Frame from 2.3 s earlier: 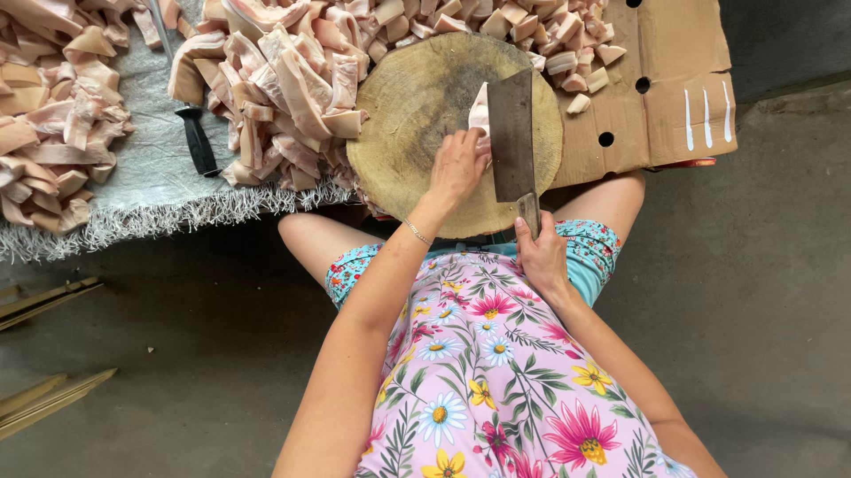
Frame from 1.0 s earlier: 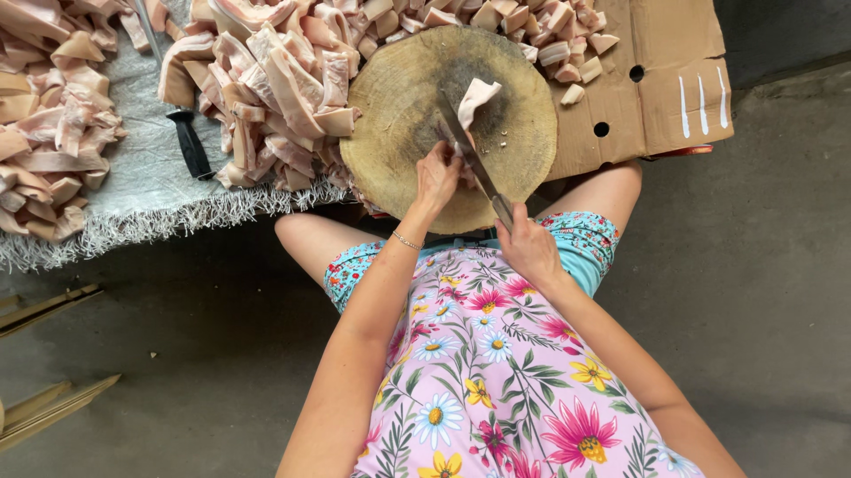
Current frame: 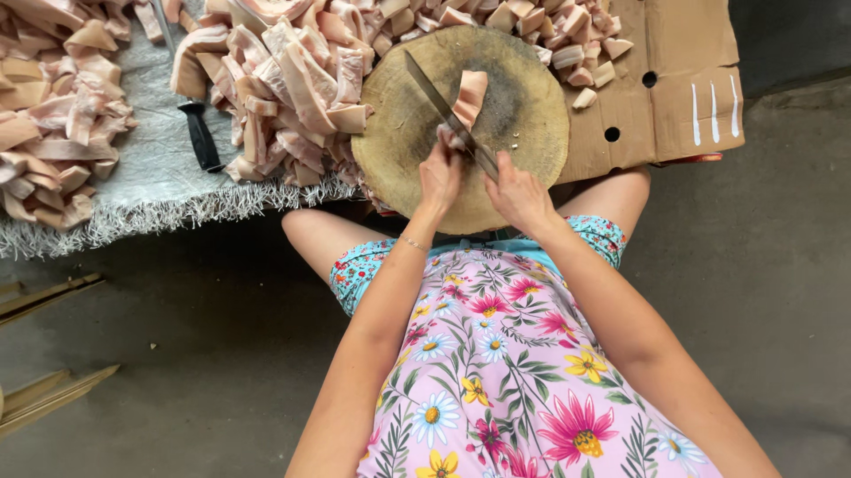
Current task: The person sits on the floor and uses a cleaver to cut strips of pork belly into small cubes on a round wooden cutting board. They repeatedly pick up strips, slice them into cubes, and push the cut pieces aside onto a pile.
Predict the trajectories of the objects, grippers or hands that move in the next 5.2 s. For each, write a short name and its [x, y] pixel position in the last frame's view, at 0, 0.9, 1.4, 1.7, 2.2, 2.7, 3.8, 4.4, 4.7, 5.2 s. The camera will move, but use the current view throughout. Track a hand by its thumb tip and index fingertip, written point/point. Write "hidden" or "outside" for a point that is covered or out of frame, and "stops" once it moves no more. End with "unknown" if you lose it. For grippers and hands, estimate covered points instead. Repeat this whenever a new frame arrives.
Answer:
steel cleaver with wooden handle: [443, 106] [444, 114] [452, 144] [472, 140] [500, 99] [485, 102] [518, 76] outside [465, 161] [493, 164]
honing steel with black handle: [183, 82] [183, 82] [183, 82] [183, 82] [183, 82] [183, 82] [146, 134] [425, 110] [371, 102] [442, 111]
short pork belly strip: [467, 106] [463, 108] [449, 108] [449, 108] [449, 108] [452, 116] [427, 123] stops
small pork trimming scrap: hidden hidden [417, 145] [307, 178] [338, 175] hidden hidden hidden hidden hidden
left hand: [453, 145]/[448, 130] [453, 149]/[450, 130] [409, 145]/[406, 139] [313, 178]/[305, 169] [338, 179]/[333, 170] [221, 160]/[207, 150] [187, 185]/[184, 195] [378, 241]/[365, 229] [365, 222]/[356, 212] [403, 236]/[390, 226]
right hand: [486, 180]/[502, 160] [485, 189]/[501, 172] [497, 213]/[514, 198] [508, 213]/[528, 204] [523, 190]/[537, 182] [493, 183]/[512, 177] [521, 141]/[548, 115] [551, 93]/[601, 40] [523, 206]/[533, 177] [537, 216]/[552, 191]

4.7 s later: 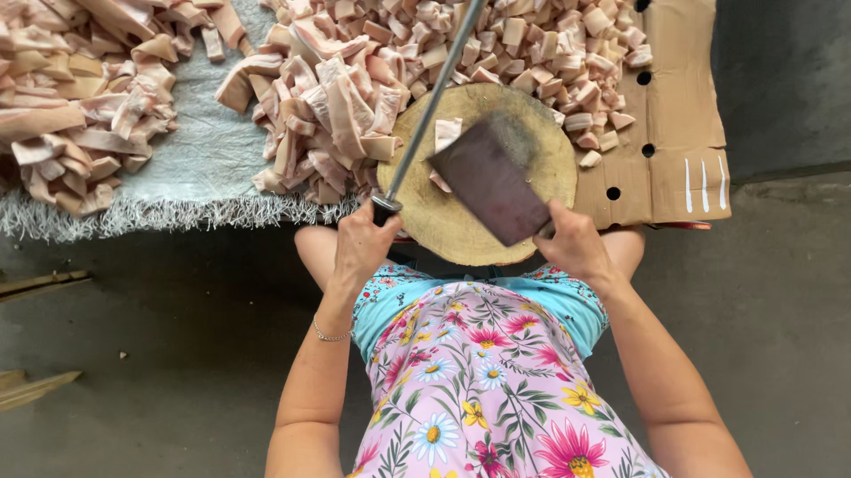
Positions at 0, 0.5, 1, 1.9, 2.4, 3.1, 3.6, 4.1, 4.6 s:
steel cleaver with wooden handle: [489, 182] [513, 188] [524, 176] [651, 53] [641, 42] [510, 158] [529, 127] [549, 132] [540, 127]
honing steel with black handle: [425, 117] [482, 134] [491, 147] [514, 152] [505, 131] [468, 89] [471, 76] [485, 94] [495, 89]
left hand: [399, 216]/[390, 209] [428, 235]/[417, 226] [441, 242]/[430, 237] [450, 231]/[438, 226] [447, 212]/[433, 208] [437, 180]/[417, 186] [440, 164]/[400, 172] [444, 175]/[403, 177] [453, 167]/[412, 169]
right hand: [534, 227]/[546, 202] [545, 237]/[560, 217] [552, 228]/[564, 208] [614, 136]/[637, 111] [615, 114]/[633, 89] [551, 205]/[562, 178] [564, 200]/[560, 157] [581, 201]/[577, 160] [571, 198]/[573, 164]

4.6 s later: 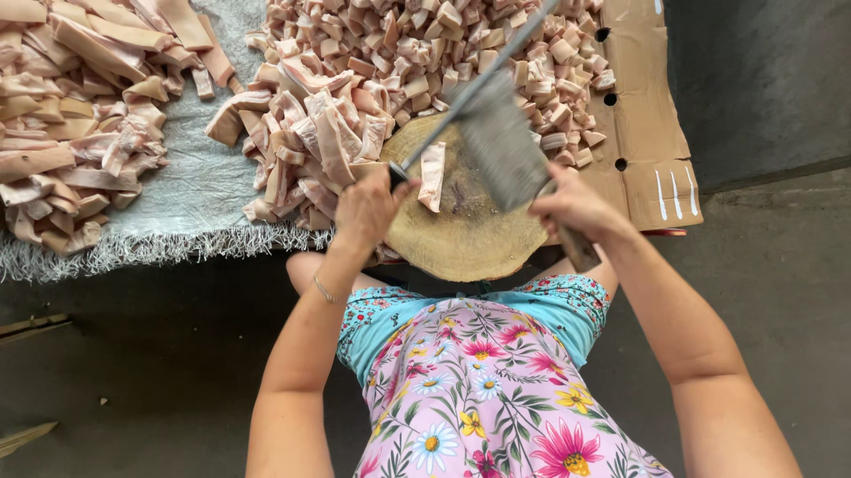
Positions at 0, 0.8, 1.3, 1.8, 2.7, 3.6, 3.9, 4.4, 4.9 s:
steel cleaver with wooden handle: [503, 142] [567, 74] [564, 96] [554, 100] [495, 180] [505, 142] [588, 55] [548, 116] [516, 143]
honing steel with black handle: [456, 109] [477, 136] [473, 139] [470, 157] [429, 125] [453, 148] [455, 160] [435, 131] [454, 139]
left hand: [422, 183]/[384, 187] [418, 221]/[382, 214] [417, 226]/[384, 226] [414, 241]/[383, 239] [407, 191]/[374, 199] [420, 226]/[389, 231] [415, 236]/[387, 242] [394, 227]/[360, 234] [412, 225]/[378, 227]
right hand: [536, 207]/[536, 175] [557, 139]/[559, 123] [558, 158]/[566, 142] [550, 162]/[556, 149] [540, 233]/[534, 201] [531, 206]/[541, 174] [558, 149]/[571, 133] [547, 187]/[564, 149] [534, 204]/[536, 173]

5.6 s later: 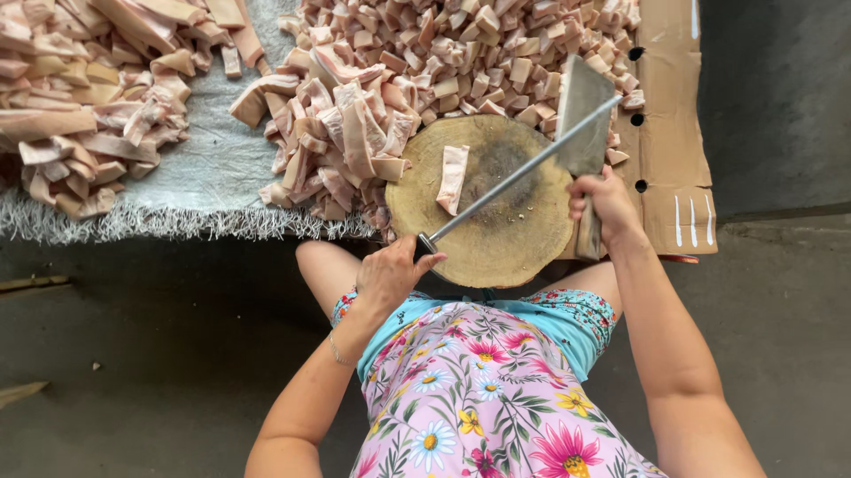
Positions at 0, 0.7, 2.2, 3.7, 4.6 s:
steel cleaver with wooden handle: [585, 119] [532, 192] [516, 176] [517, 117] [506, 143]
honing steel with black handle: [505, 185] [211, 179] [223, 137] stops
short pork belly strip: [452, 179] [452, 179] [467, 193] [455, 196] [472, 193]
left hand: [441, 255]/[408, 252] [234, 234]/[223, 243] [439, 191]/[436, 186] [440, 198]/[438, 195] [458, 188]/[460, 185]
right hand: [568, 187]/[573, 170] [541, 241]/[557, 222] [526, 232]/[539, 226] [518, 205]/[531, 205] [520, 210]/[533, 205]

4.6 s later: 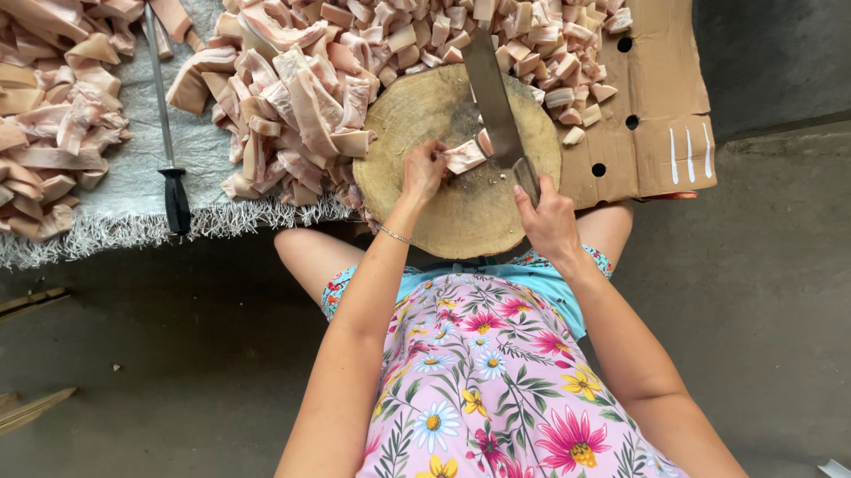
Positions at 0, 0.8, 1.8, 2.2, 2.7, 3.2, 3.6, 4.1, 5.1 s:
steel cleaver with wooden handle: [493, 102] [507, 74] [434, 160] [519, 129] [506, 131] [469, 129] [475, 91] [469, 138] [500, 95]
long pork belly strip: hidden hidden [288, 99] [289, 120] [443, 163] [447, 164] [446, 150] [443, 168] [451, 160]
small bunch of pork cubes: [485, 141] [485, 141] [485, 141] [530, 104] [512, 119] stops
left hand: [446, 153]/[447, 149] [436, 158]/[431, 141] [335, 132]/[292, 120] [292, 132]/[296, 125] [420, 160]/[413, 157] [423, 170]/[414, 166] [423, 166]/[417, 162] [421, 165]/[415, 161] [431, 163]/[423, 160]
right hand: [516, 184]/[531, 173] [520, 179]/[534, 170] [475, 226]/[491, 220] [532, 202]/[550, 198] [522, 201]/[536, 196] [492, 200]/[512, 191] [507, 183]/[522, 177] [495, 201]/[512, 197] [519, 182]/[527, 183]

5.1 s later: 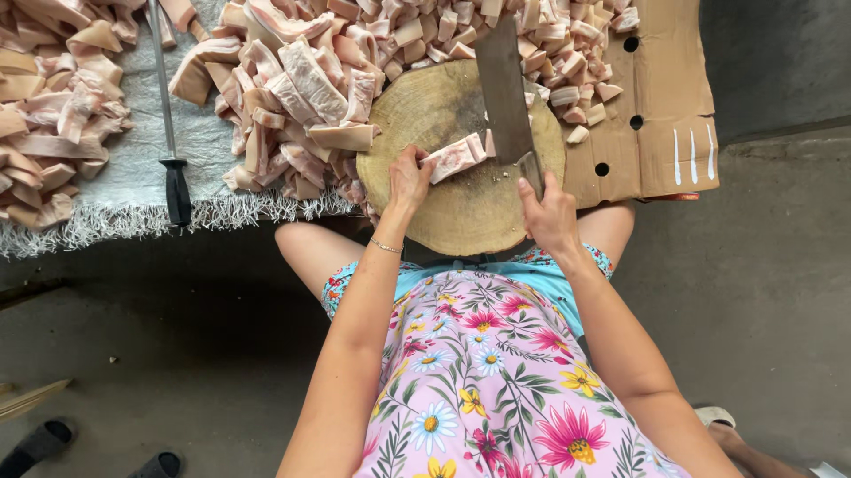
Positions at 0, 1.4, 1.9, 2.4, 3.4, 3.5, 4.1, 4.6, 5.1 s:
steel cleaver with wooden handle: [504, 93] [490, 124] [467, 141] [460, 124] [474, 81] [490, 81] [481, 97] [459, 161] [504, 136]
pale fatty pork belly strip: hidden hidden hidden hidden hidden hidden hidden [297, 155] [374, 146]
left hand: [433, 160]/[425, 158] [439, 154]/[433, 150] [432, 156]/[428, 150] [442, 157]/[437, 153] [443, 154]/[439, 146] [439, 153]/[435, 144] [423, 154]/[423, 146] [325, 149]/[319, 121] [352, 141]/[368, 147]
right hand: [521, 181]/[529, 183] [512, 193]/[520, 202] [494, 204]/[512, 194] [484, 202]/[501, 191] [506, 199]/[521, 184] [499, 202]/[517, 189] [503, 183]/[512, 184] [500, 227]/[513, 219] [523, 209]/[540, 205]

